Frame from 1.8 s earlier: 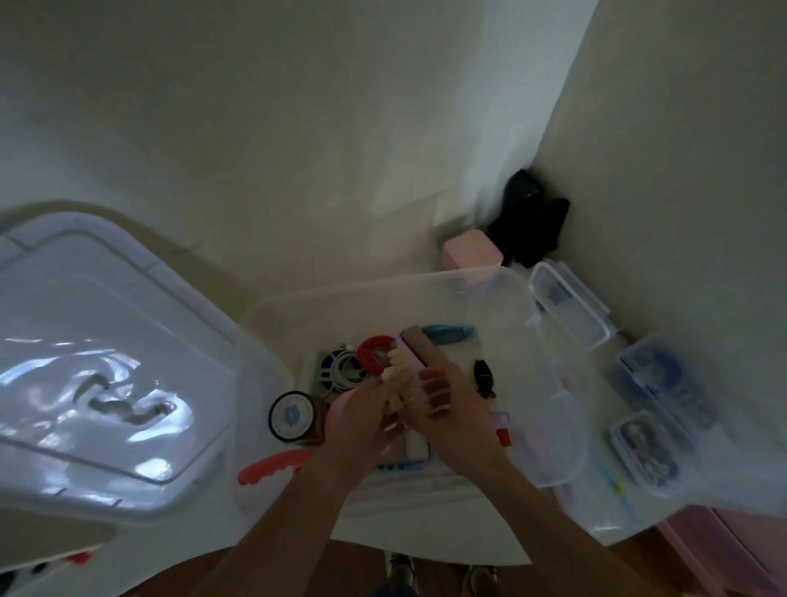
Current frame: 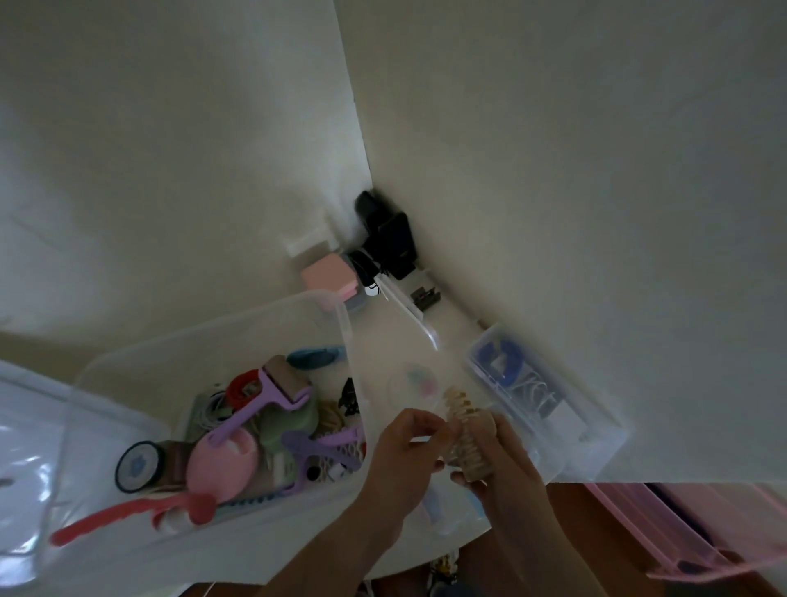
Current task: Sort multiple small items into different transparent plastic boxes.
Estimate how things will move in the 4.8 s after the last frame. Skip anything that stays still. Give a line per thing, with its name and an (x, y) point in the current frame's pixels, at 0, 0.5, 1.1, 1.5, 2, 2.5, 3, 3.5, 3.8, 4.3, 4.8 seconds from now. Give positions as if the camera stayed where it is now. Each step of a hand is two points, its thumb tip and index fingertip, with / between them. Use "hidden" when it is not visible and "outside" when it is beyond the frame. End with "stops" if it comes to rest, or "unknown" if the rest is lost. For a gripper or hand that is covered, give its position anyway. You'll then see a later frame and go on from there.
cream and beige hair claw clips: (465, 433) (453, 293) (430, 303) (435, 285) (231, 371) (133, 471) (164, 425) (170, 429) (183, 422) (172, 428) (160, 433)
small clear box with white-rimmed hinged lid: (424, 308) (421, 301) (423, 311) (433, 288) (250, 372) (167, 457) (187, 425) (213, 418) (216, 424) (209, 423) (202, 422)
black looped hair claw clip: (348, 396) (348, 396) (348, 396) (348, 396) (348, 396) (348, 396) (283, 405) (179, 420) (187, 449) (162, 411) (160, 403)
left hand: (450, 424)/(447, 429) (430, 303)/(399, 328) (409, 333)/(396, 329) (361, 325)/(359, 304) (93, 422)/(132, 403) (81, 507)/(113, 490) (100, 472)/(126, 451) (122, 464)/(149, 451) (123, 474)/(153, 458) (122, 472)/(151, 455) (112, 472)/(137, 452)
right hand: (469, 429)/(465, 417) (447, 284)/(451, 286) (448, 301)/(445, 295) (466, 282)/(480, 262) (256, 381)/(254, 341) (120, 497)/(116, 492) (323, 395)/(330, 389) (164, 422)/(147, 417) (164, 444)/(154, 451) (142, 430)/(150, 417) (135, 422)/(146, 410)

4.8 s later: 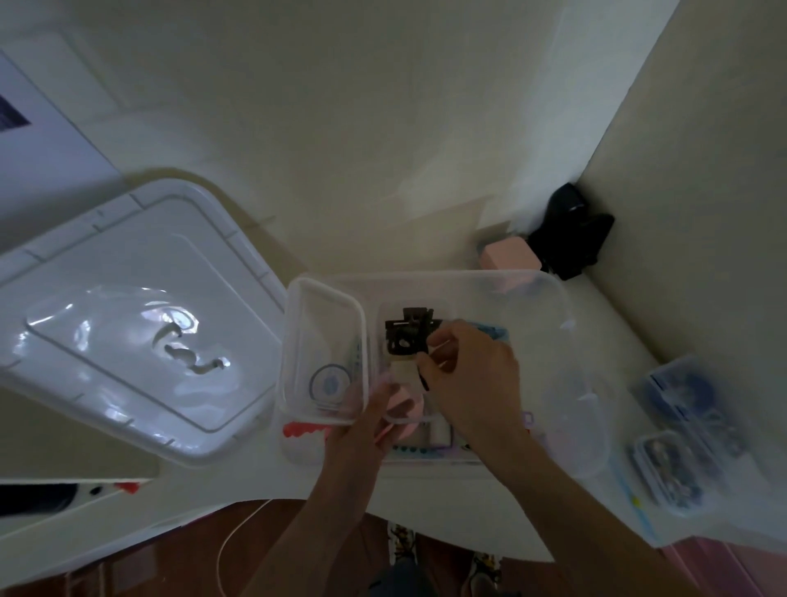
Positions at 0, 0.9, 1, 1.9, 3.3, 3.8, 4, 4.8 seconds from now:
cream and beige hair claw clips: (403, 366) (430, 348) (433, 348) (439, 345) hidden hidden hidden (459, 365)
small clear box with white-rimmed hinged lid: (416, 366) (417, 344) (421, 342) (430, 340) (467, 362) (468, 365) (471, 365) (479, 373)
black looped hair claw clip: (409, 338) (398, 337) (401, 338) (409, 337) (447, 331) (454, 364) (461, 359) (474, 395)
olive-brown hair claw clip: (488, 393) (488, 393) (488, 393) (489, 379) (461, 402) (449, 400) (451, 400) (462, 409)
left hand: (389, 390)/(387, 377) (385, 372)/(394, 368) (390, 371)/(395, 363) (403, 362)/(402, 355) (432, 385)/(429, 366) (434, 390)/(438, 376) (436, 389)/(443, 377) (439, 393)/(445, 382)
right hand: (420, 351)/(429, 343) (538, 355)/(530, 347) (522, 387)/(516, 385) (490, 373)/(505, 370) (443, 343)/(460, 302) (447, 374)/(457, 334) (452, 365)/(470, 337) (499, 390)/(480, 399)

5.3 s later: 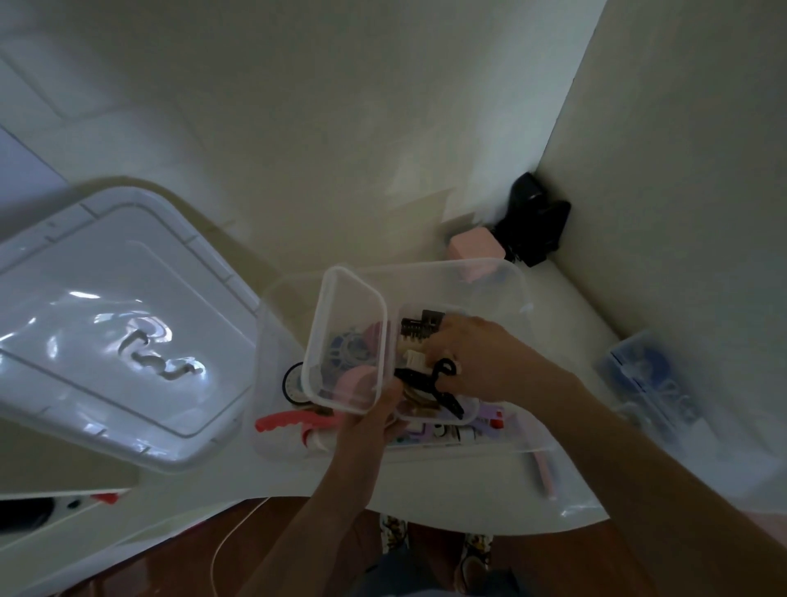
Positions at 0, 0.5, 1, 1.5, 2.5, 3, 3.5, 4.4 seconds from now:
cream and beige hair claw clips: (414, 353) (430, 349) (424, 348) (418, 348) (430, 331) (458, 298) (456, 307) (457, 310)
small clear box with white-rimmed hinged lid: (435, 364) (431, 355) (428, 351) (425, 351) (426, 342) (452, 301) (448, 312) (444, 315)
black looped hair claw clip: (430, 384) (433, 377) (433, 376) (435, 377) (431, 364) (429, 312) (417, 315) (419, 317)
left hand: (397, 385)/(402, 375) (420, 398)/(412, 376) (407, 368)/(397, 325) (415, 361)/(411, 352) (414, 358)/(426, 364) (448, 337)/(428, 321) (411, 301)/(403, 297) (409, 321)/(400, 298)
right hand: (437, 382)/(432, 364) (475, 322)/(447, 340) (468, 346)/(453, 337) (465, 342)/(461, 333) (463, 348)/(469, 317) (477, 311)/(488, 293) (469, 324)/(487, 305) (471, 363)/(481, 293)

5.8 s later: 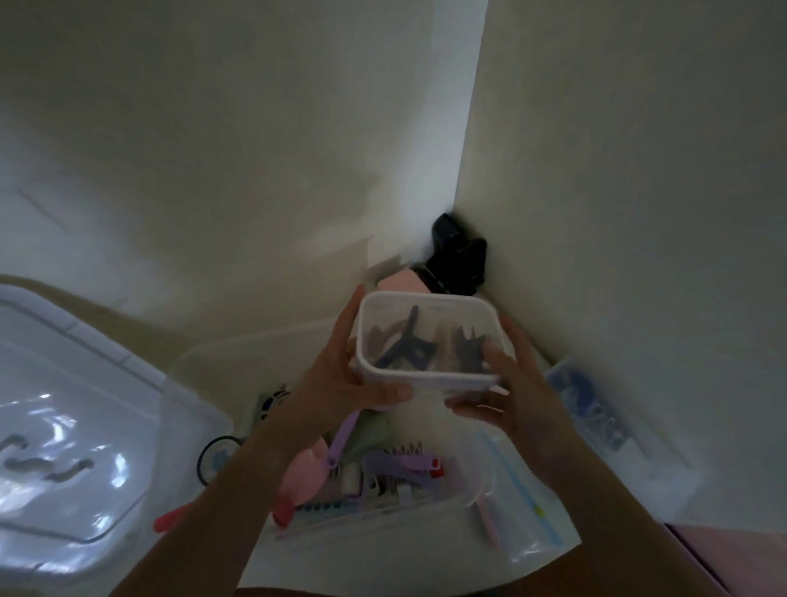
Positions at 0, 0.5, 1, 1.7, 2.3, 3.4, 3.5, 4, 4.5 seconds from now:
cream and beige hair claw clips: (444, 346) (507, 320) stops
small clear box with white-rimmed hinged lid: (433, 341) (503, 320) (499, 322) stops
black looped hair claw clip: (406, 345) (486, 315) stops
purple lint roller with brown roll: (346, 431) (346, 431) (346, 431) (355, 396) (401, 402) (338, 403) (319, 417) (319, 375) (388, 357)
red-handled lint roller: (176, 518) (176, 518) (176, 518) (176, 518) (176, 518) (245, 506) (246, 504) (241, 431) (360, 402)
round pink case: (304, 471) (304, 471) (304, 471) (304, 471) (292, 459) (292, 467) stops
left hand: (399, 401)/(370, 298) (471, 319)/(475, 305) (507, 361)/(503, 343) (329, 439)/(325, 439) (308, 456)/(315, 448) (173, 536)/(197, 518) (172, 540)/(191, 524) (243, 442)/(242, 416) (334, 448)/(334, 410)

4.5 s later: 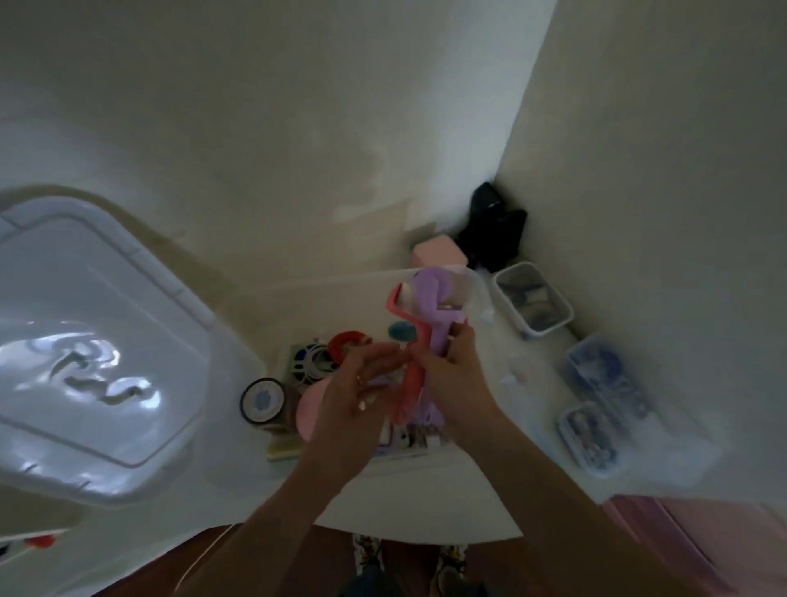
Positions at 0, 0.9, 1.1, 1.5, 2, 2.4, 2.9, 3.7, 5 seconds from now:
purple lint roller with brown roll: (437, 310) (483, 302) (488, 313) (481, 322) stops
red-handled lint roller: (417, 345) (491, 338) (488, 346) (488, 349) stops
round pink case: (316, 411) (316, 411) (316, 411) (325, 407) (328, 411) (331, 411) (340, 422) (335, 422) (334, 418)
green hand mirror: (400, 382) (400, 382) (400, 382) (400, 382) (394, 379) (423, 331) (419, 357) (419, 357) (422, 351)
left hand: (391, 385)/(394, 349) (427, 385)/(429, 370) (414, 385)/(411, 369) (379, 391)/(374, 368) (346, 420)/(351, 395) (339, 424)/(347, 394) (320, 442)/(334, 422) (327, 423)/(338, 404) (316, 367)/(327, 374)
right hand: (417, 346)/(428, 331) (484, 330)/(489, 334) (480, 327)/(479, 327) (507, 307)/(502, 298) (396, 383)/(402, 385) (421, 339)/(430, 336) (398, 393)/(401, 387) (371, 404)/(377, 396) (438, 366)/(436, 367)

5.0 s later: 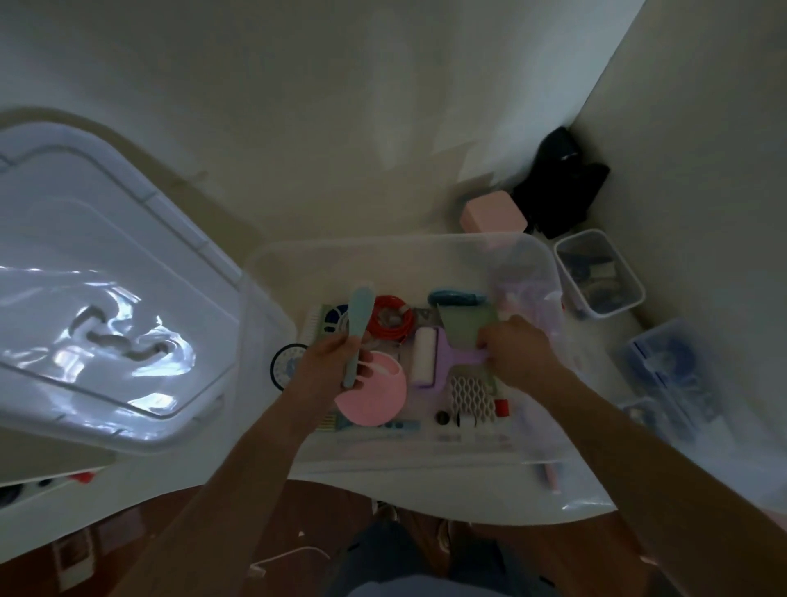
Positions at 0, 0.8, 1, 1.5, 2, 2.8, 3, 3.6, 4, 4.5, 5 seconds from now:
green hand mirror: (469, 326) (456, 329) (483, 352) stops
purple lint roller with white roll: (444, 357) (442, 401) stops
light blue plastic spoon: (358, 327) (333, 325) (340, 331) (345, 335) (448, 323) (674, 419) (642, 433) (639, 436) (620, 450) outside outside
white plastic spoon: hidden (315, 313) (323, 319) (326, 321) (431, 316) (670, 415) (659, 421) (634, 435) (614, 449) outside outside
purple plastic spoon: hidden hidden hidden (415, 324) (462, 326) (694, 420) (658, 437) (653, 445) (637, 458) outside outside
clear zip bag with blue strip: (575, 482) (575, 482) (575, 482) (575, 482) (575, 482) (575, 482) (575, 482) (575, 482) (574, 461) (758, 498) outside
left hand: (354, 339)/(365, 347) (334, 335)/(340, 339) (339, 342)/(349, 343) (345, 347)/(350, 345) (447, 354)/(458, 345) (689, 453)/(717, 479) (649, 457)/(639, 442) (597, 459)/(599, 423) (573, 450)/(582, 444) outside outside
right hand: (487, 347)/(484, 347) (442, 358)/(441, 342) (428, 348)/(421, 323) (426, 333)/(427, 337) (452, 339)/(452, 342) (661, 435)/(636, 418) (651, 444)/(645, 437) (637, 459)/(637, 461) (611, 475)/(618, 477) outside outside

